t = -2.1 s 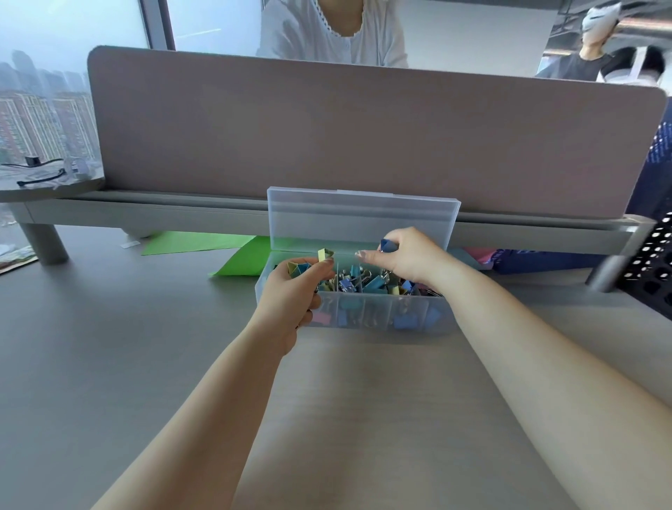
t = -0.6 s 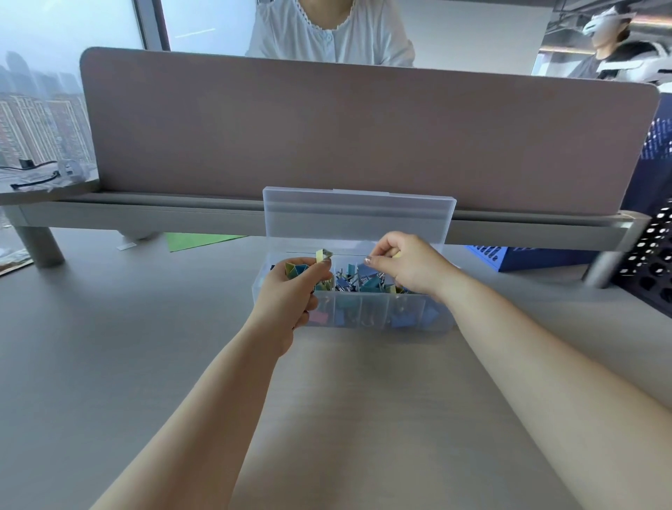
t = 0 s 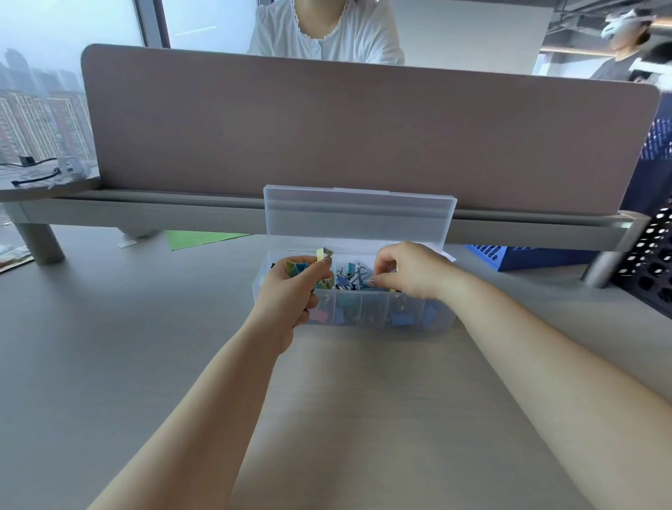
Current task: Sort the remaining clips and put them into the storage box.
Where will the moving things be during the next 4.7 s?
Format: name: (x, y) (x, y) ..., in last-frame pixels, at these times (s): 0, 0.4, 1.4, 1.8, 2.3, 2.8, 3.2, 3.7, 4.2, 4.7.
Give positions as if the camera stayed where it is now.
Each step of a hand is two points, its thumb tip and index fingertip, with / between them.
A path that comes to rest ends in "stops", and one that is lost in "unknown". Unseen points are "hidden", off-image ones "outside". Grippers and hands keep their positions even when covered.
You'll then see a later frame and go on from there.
bunch of colored binder clips: (308, 266) (309, 266) (308, 266) (309, 266) (307, 267) (307, 267) (307, 267) (307, 267) (309, 266) (345, 243)
blue binder clip: (368, 277) (370, 282) (368, 268) (373, 270) (366, 263) hidden hidden hidden (371, 268) (371, 268)
yellow binder clip: hidden hidden hidden hidden hidden hidden hidden hidden (415, 256) (393, 243)
left hand: (327, 257)/(324, 262) (328, 257)/(324, 263) (330, 259)/(326, 263) (331, 260)/(325, 263) (329, 259)/(324, 262) (329, 260)/(324, 263) (329, 262)/(324, 263) (329, 260)/(324, 263) (331, 260)/(327, 263) (371, 238)/(361, 241)
right hand: (369, 281)/(378, 283) (370, 277)/(381, 287) (376, 269)/(374, 261) (374, 259)/(374, 258) (368, 267)/(354, 258) (371, 259)/(347, 262) (368, 252)/(349, 259) (347, 269)/(341, 272) (408, 242)/(388, 239) (390, 246)/(387, 236)

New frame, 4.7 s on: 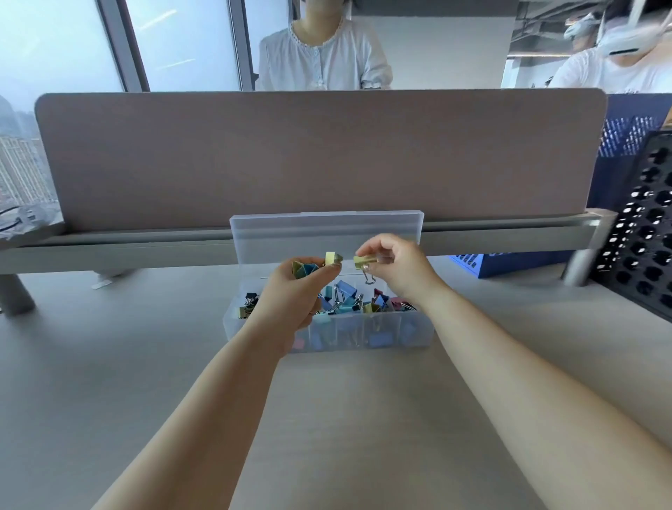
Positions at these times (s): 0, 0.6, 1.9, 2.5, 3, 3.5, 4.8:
bunch of colored binder clips: (313, 268) (364, 270) (387, 273) (372, 266) (370, 267) (381, 266) (374, 258)
yellow binder clip: (364, 263) (384, 261) hidden hidden hidden hidden hidden
teal binder clip: hidden hidden (398, 272) (422, 271) (418, 305) stops
teal binder clip: hidden hidden hidden hidden hidden (388, 275) (405, 281)
left hand: (338, 261)/(330, 264) (392, 276)/(379, 259) (416, 287)/(395, 272) (397, 261)/(389, 267) (400, 256)/(386, 265) (378, 270)/(386, 264) (379, 258)/(382, 259)
right hand: (362, 265)/(357, 256) (375, 261)/(375, 258) (402, 276)/(400, 269) (419, 266)/(414, 265) (418, 288)/(407, 294) (386, 265)/(385, 265) (401, 276)/(396, 279)

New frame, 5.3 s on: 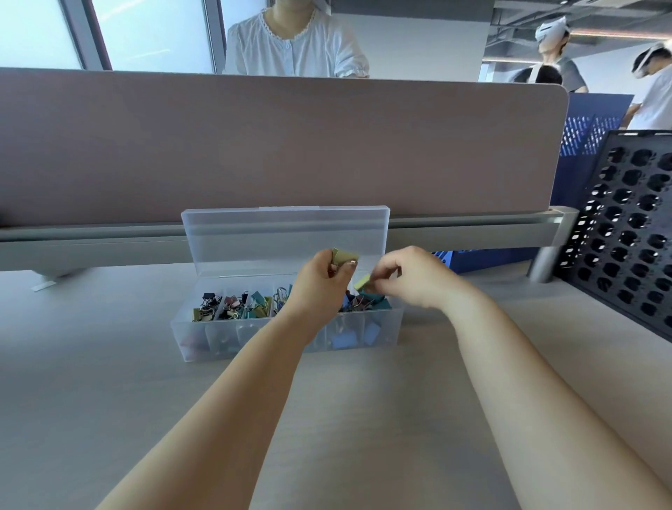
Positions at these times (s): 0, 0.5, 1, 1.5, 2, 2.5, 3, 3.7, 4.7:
yellow binder clip: (343, 257) (363, 260) (385, 260) (380, 267) (381, 285) (384, 286) hidden hidden hidden
left hand: (349, 260)/(347, 266) (373, 263)/(352, 255) (367, 288)/(354, 288) (367, 297)/(370, 310) (363, 294)/(378, 300) (379, 299)/(389, 299) (318, 295)/(312, 271) (314, 291)/(320, 274) (310, 291)/(322, 287)
right hand: (361, 283)/(367, 287) (368, 243)/(364, 252) (382, 261)/(391, 261) (377, 268)/(388, 270) (381, 276)/(406, 289) (387, 286)/(381, 298) (353, 285)/(360, 298) (370, 276)/(353, 285) (347, 283)/(330, 274)

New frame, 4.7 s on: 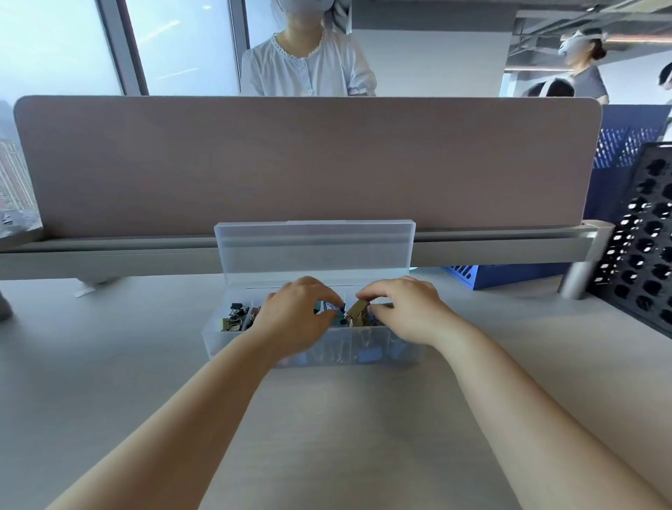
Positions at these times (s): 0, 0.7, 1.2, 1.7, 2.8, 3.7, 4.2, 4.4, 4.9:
clear plastic storage box lid: (316, 247) (316, 247) (316, 247) (316, 247) (316, 247) (316, 247) (313, 249) (317, 246) (317, 264)
left hand: (335, 305)/(347, 300) (340, 306)/(341, 305) (326, 308)/(341, 313) (331, 304)/(345, 296) (319, 307)/(320, 283) (321, 316)/(323, 295) (228, 248)/(229, 222) (241, 227)/(241, 203) (245, 280)/(241, 235)
right hand: (372, 297)/(355, 288) (372, 301)/(338, 307) (368, 299)/(333, 304) (364, 307)/(340, 324) (380, 283)/(356, 285) (322, 320)/(328, 291) (409, 236)/(397, 232) (390, 234)/(386, 212) (395, 273)/(400, 242)

